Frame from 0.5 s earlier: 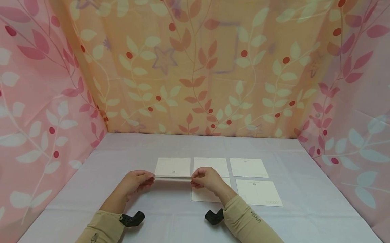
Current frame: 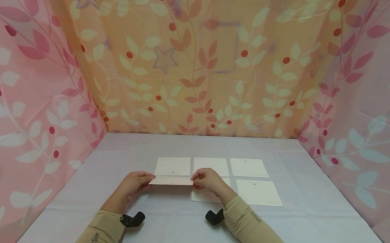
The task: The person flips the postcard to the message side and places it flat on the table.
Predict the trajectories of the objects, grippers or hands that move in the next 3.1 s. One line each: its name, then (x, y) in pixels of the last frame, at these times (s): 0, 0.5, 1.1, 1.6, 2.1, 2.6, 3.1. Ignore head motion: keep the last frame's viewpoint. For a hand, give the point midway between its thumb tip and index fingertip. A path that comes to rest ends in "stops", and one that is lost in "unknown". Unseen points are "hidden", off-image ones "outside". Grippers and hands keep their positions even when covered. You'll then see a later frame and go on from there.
postcard with red lettering and white back: (172, 180) (172, 184) (172, 184) (171, 185) (170, 186) stops
left hand: (153, 179) (153, 181) (153, 181) (152, 183) (150, 184) stops

